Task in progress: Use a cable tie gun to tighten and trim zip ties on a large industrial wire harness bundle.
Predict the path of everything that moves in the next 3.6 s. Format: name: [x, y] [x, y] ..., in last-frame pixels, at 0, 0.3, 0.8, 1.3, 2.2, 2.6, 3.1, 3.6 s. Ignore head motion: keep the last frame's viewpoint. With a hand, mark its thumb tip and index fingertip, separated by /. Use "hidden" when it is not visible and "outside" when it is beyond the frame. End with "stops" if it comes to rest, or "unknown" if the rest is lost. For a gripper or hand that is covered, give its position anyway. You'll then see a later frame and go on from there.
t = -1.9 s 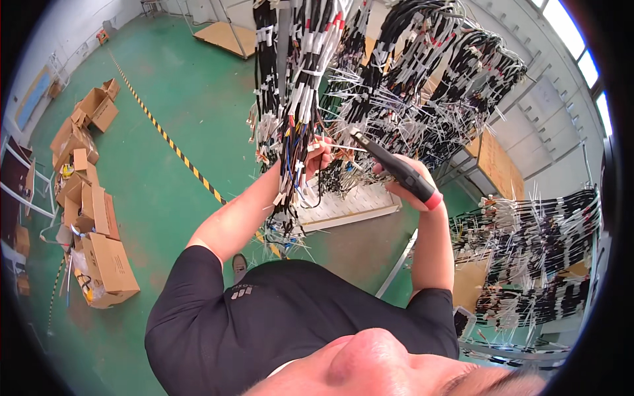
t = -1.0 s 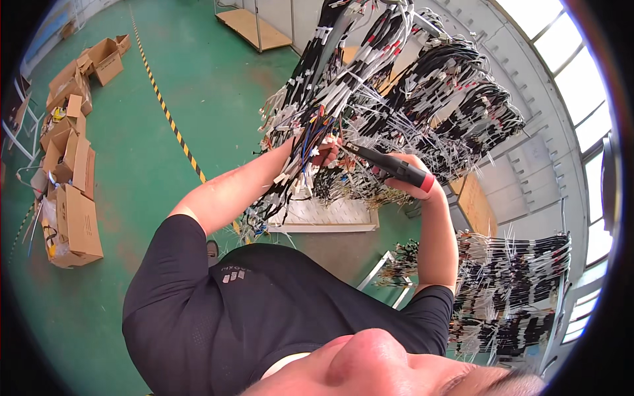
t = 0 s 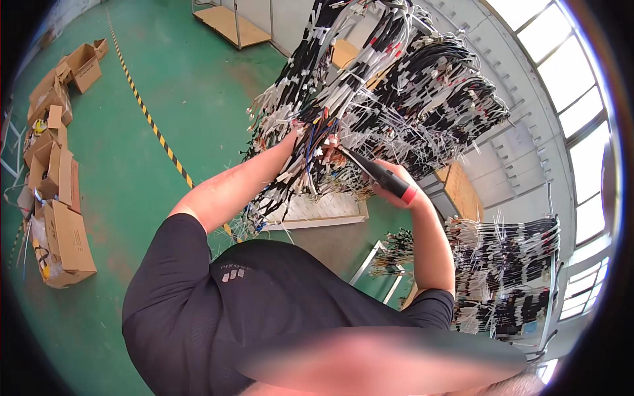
black cable tie gun with red cap: [382, 176] [369, 183] [361, 190] [357, 191] [346, 200] [298, 211] [257, 220] [230, 221]
black wire harness bundle with white zip ties: [317, 134] [314, 134] [310, 132] [307, 136] [306, 139] [295, 146] [263, 158] [252, 164]
left hand: [335, 139]/[335, 144] [333, 146]/[332, 147] [329, 141]/[330, 141] [320, 150]/[319, 146] [312, 166]/[316, 174] [318, 182]/[325, 193] [204, 170]/[208, 165] [219, 241]/[228, 256]
right hand: [376, 188]/[367, 175] [365, 188]/[370, 185] [367, 186]/[368, 181] [355, 193]/[367, 176] [324, 212]/[329, 194] [289, 228]/[278, 209] [256, 238]/[236, 234] [219, 241]/[204, 231]

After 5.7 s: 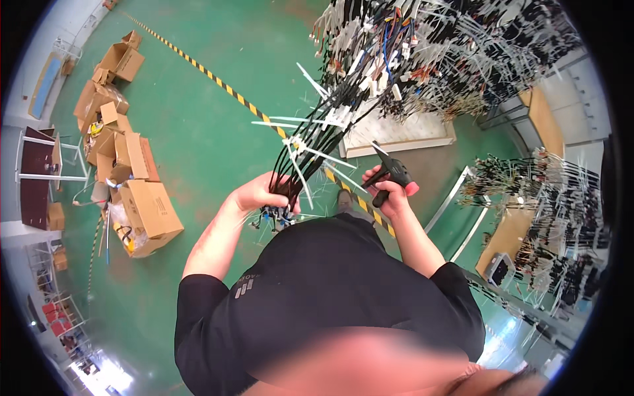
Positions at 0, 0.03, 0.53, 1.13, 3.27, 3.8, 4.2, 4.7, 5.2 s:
black cable tie gun with red cap: [394, 170] [396, 170] [423, 225] [399, 168] [404, 113] [391, 148] [387, 153] [389, 157] [388, 172]
black wire harness bundle with white zip ties: [347, 99] [345, 98] [354, 103] [364, 102] [368, 77] [355, 84] [342, 93] [338, 92] [344, 93]
left hand: [285, 208]/[300, 198] [288, 204]/[299, 198] [319, 194]/[319, 195] [343, 197]/[350, 186] [336, 170]/[333, 168] [291, 176]/[297, 170] [292, 180]/[300, 174] [301, 179]/[304, 175] [310, 171]/[312, 164]
right hand: [378, 187]/[376, 170] [380, 188]/[377, 170] [396, 233]/[408, 201] [377, 197]/[373, 163] [368, 124]/[379, 112] [370, 166]/[364, 133] [362, 175]/[352, 140] [364, 168]/[359, 154] [374, 171]/[380, 152]

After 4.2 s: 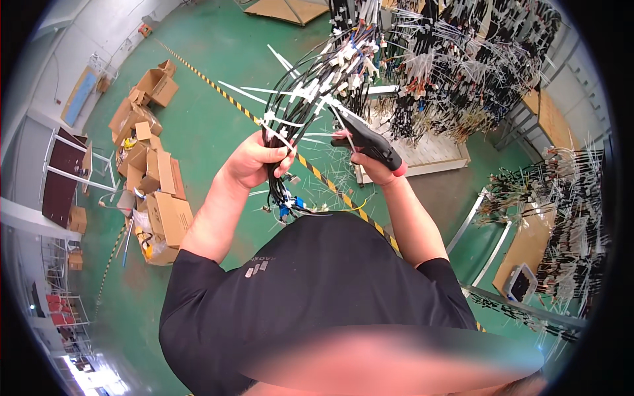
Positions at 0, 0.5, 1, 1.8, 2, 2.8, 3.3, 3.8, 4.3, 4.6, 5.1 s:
black cable tie gun with red cap: [371, 142] [373, 145] [376, 161] [389, 156] [385, 150] [373, 169] [374, 180] [377, 172] [371, 181] [359, 193] [397, 174]
black wire harness bundle with white zip ties: [319, 84] [316, 84] [321, 85] [333, 88] [330, 92] [340, 88] [345, 91] [332, 92] [338, 91] [350, 93] [353, 95]
left hand: [283, 150]/[291, 149] [291, 152]/[295, 151] [299, 147]/[303, 145] [308, 148]/[325, 152] [308, 150]/[329, 153] [314, 150]/[322, 150] [311, 155]/[316, 144] [306, 163]/[322, 155] [315, 171]/[328, 159] [350, 169]/[341, 164] [330, 154]/[321, 142]
right hand: [350, 160]/[342, 133] [352, 156]/[348, 144] [365, 161]/[367, 143] [377, 171]/[362, 149] [377, 166]/[357, 145] [361, 186]/[352, 162] [360, 188]/[362, 172] [376, 176]/[372, 155] [387, 178]/[375, 159] [374, 185]/[366, 167] [385, 192]/[379, 170]

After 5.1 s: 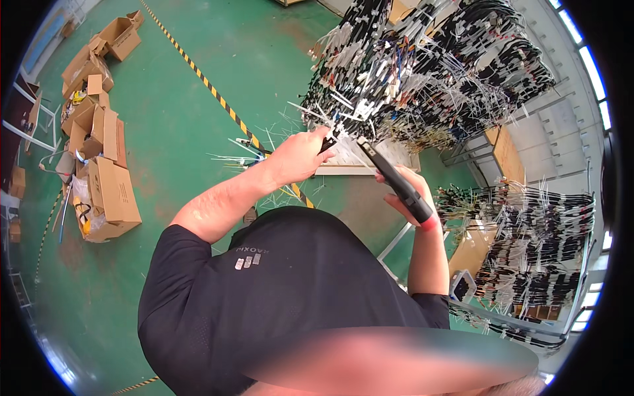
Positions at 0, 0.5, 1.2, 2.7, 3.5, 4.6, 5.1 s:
black cable tie gun with red cap: [399, 184] [386, 186] [370, 191] [407, 144] [397, 156] [389, 166] [368, 181]
black wire harness bundle with white zip ties: [371, 99] [364, 97] [363, 99] [367, 95] [368, 92] [364, 90] [347, 82]
left hand: [332, 151]/[323, 136] [330, 153]/[324, 132] [309, 142]/[318, 122] [331, 143]/[332, 158] [312, 136]/[319, 126] [320, 136]/[319, 129] [306, 115]/[302, 128]
right hand: [385, 199]/[382, 177] [368, 199]/[366, 176] [357, 190]/[372, 185] [381, 161]/[377, 128] [392, 174]/[392, 155] [391, 166]/[392, 156] [352, 191]/[355, 172]

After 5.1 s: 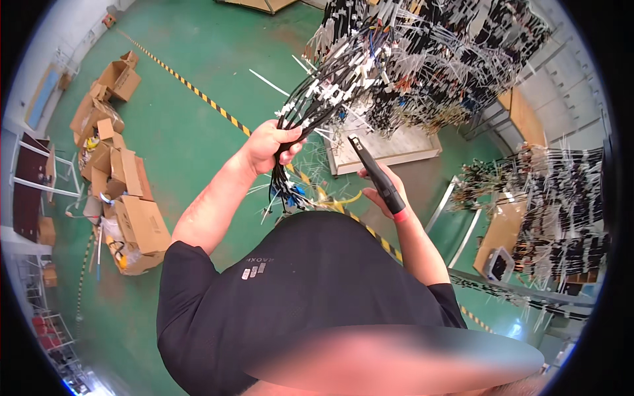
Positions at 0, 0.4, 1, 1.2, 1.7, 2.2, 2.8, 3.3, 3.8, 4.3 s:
black cable tie gun with red cap: [379, 179] [383, 176] [362, 136] [355, 134] [361, 149] [352, 162] [352, 163] [349, 162] [351, 163] [352, 170]
black wire harness bundle with white zip ties: [335, 84] [337, 85] [341, 89] [341, 83] [314, 71] [330, 78] [324, 82] [323, 82] [324, 82] [329, 87]
left hand: [301, 127]/[301, 140] [301, 131]/[305, 140] [302, 162]/[310, 151] [306, 171]/[282, 131] [266, 126]/[268, 113] [277, 129]/[287, 133] [280, 134]/[279, 121] [278, 131]/[277, 128] [277, 132]/[277, 130] [283, 144]/[284, 135]
right hand: [364, 192]/[364, 172] [367, 188]/[366, 168] [342, 166]/[333, 136] [334, 162]/[328, 130] [341, 167]/[332, 142] [342, 174]/[334, 154] [346, 176]/[333, 154] [340, 180]/[327, 155] [343, 182]/[330, 153] [339, 183]/[336, 173]

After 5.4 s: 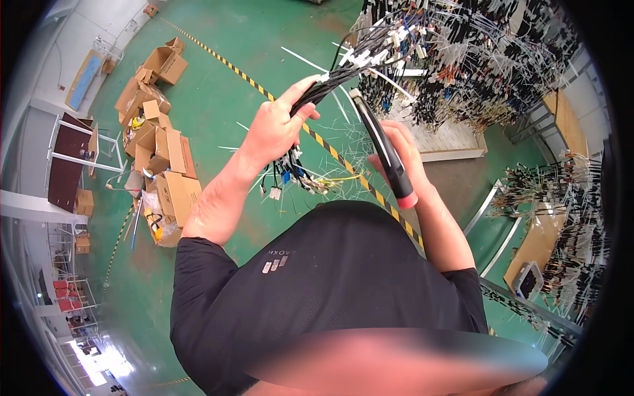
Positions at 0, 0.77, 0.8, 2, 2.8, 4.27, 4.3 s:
black cable tie gun with red cap: [387, 154] [395, 146] [392, 145] [397, 143] [396, 149] [391, 156] [392, 155]
black wire harness bundle with white zip ties: [359, 61] [367, 65] [368, 64] [364, 60] [369, 67] stops
left hand: [313, 105]/[317, 82] [327, 115]/[329, 89] [327, 113]/[328, 86] [327, 101]/[333, 108] [330, 103]/[333, 88] [325, 115]/[333, 95] [326, 115]/[334, 95]
right hand: [372, 156]/[376, 132] [375, 158]/[375, 135] [375, 158]/[375, 135] [391, 167]/[378, 140] [391, 166]/[377, 140] [373, 161]/[377, 151] [374, 161]/[379, 153]

